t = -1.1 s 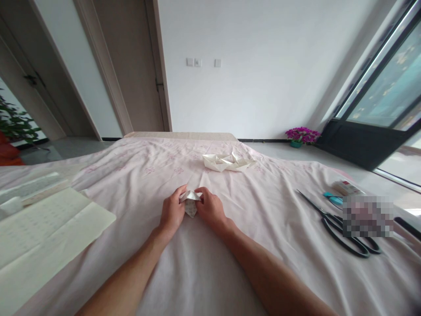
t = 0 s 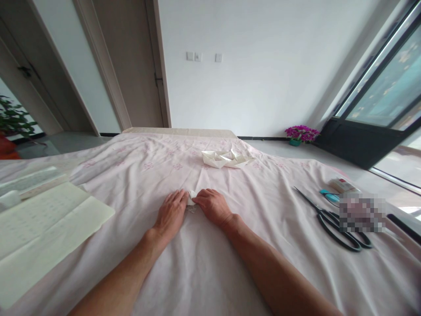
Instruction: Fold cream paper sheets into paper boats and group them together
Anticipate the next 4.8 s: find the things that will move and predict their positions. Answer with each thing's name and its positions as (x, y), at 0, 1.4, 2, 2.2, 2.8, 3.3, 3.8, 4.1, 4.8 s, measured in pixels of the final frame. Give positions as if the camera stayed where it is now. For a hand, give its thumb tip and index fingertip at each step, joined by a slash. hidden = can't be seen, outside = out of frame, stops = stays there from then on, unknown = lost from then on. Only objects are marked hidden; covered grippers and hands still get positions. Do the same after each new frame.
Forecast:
small cream paper boat: (191, 200) (186, 201) (186, 203) (189, 201) (189, 200) (189, 199) (190, 193) (195, 196) (202, 194)
right hand: (196, 202)/(193, 204) (194, 203)/(192, 199) (191, 202)/(183, 198) (193, 199)/(185, 192) (193, 201)/(193, 184) (194, 206)/(196, 188) (196, 196)/(197, 186) (199, 190)/(197, 182) (206, 192)/(204, 181)

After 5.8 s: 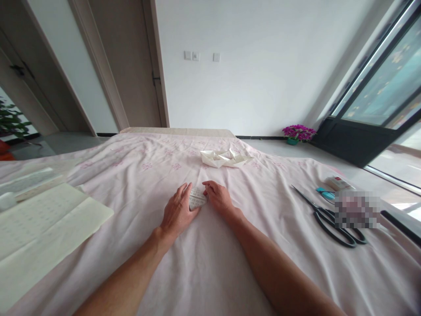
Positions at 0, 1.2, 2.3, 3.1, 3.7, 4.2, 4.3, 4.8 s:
small cream paper boat: (197, 199) (191, 193) (191, 190) (193, 193) (193, 196) (193, 196) (192, 196) (191, 188)
left hand: (197, 205)/(193, 184) (188, 190)/(187, 182) (191, 192)/(188, 183) (191, 193)/(193, 187) (190, 195)/(193, 187) (187, 194)/(191, 187) (186, 192)/(189, 187) (174, 183)/(179, 180)
right hand: (207, 186)/(202, 184) (191, 197)/(191, 181) (194, 194)/(194, 188) (193, 195)/(193, 192) (197, 194)/(192, 191) (201, 193)/(194, 192) (202, 191)/(195, 190) (209, 181)/(204, 182)

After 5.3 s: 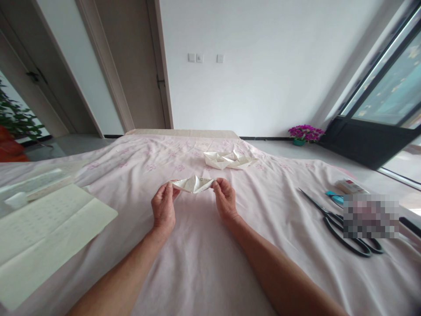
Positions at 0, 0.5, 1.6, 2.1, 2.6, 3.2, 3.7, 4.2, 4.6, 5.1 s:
small cream paper boat: (194, 185) (188, 191) (186, 196) (187, 195) (188, 191) (185, 192) (189, 193) (193, 191) stops
left hand: (171, 183)/(176, 182) (176, 187)/(179, 184) (177, 189)/(181, 188) (174, 189)/(179, 188) (166, 187)/(169, 188) (161, 186)/(165, 186) (170, 184)/(170, 182) (186, 193)/(187, 185) (182, 196)/(187, 192) (185, 197)/(187, 193)
right hand: (216, 182)/(212, 185) (202, 204)/(195, 189) (195, 207)/(191, 206) (192, 204)/(197, 207) (197, 198)/(200, 186) (199, 195)/(202, 195) (204, 191)/(208, 185) (207, 189)/(209, 186) (208, 186)/(209, 183) (198, 196)/(194, 191)

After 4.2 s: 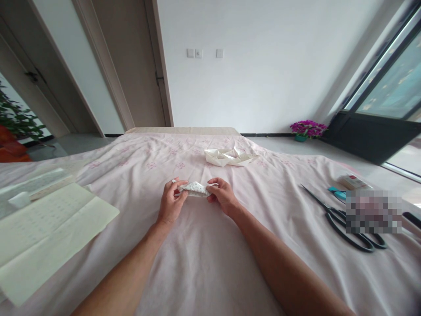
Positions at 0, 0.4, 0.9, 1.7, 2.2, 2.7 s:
left hand: (187, 191)/(187, 183) (183, 194)/(188, 189) (186, 194)/(188, 190) (188, 195)/(194, 191) (183, 193)/(191, 190) (180, 191)/(189, 182)
right hand: (207, 186)/(210, 183) (208, 184)/(209, 181) (199, 194)/(195, 188) (199, 193)/(199, 195) (202, 192)/(201, 192) (204, 185)/(208, 176)

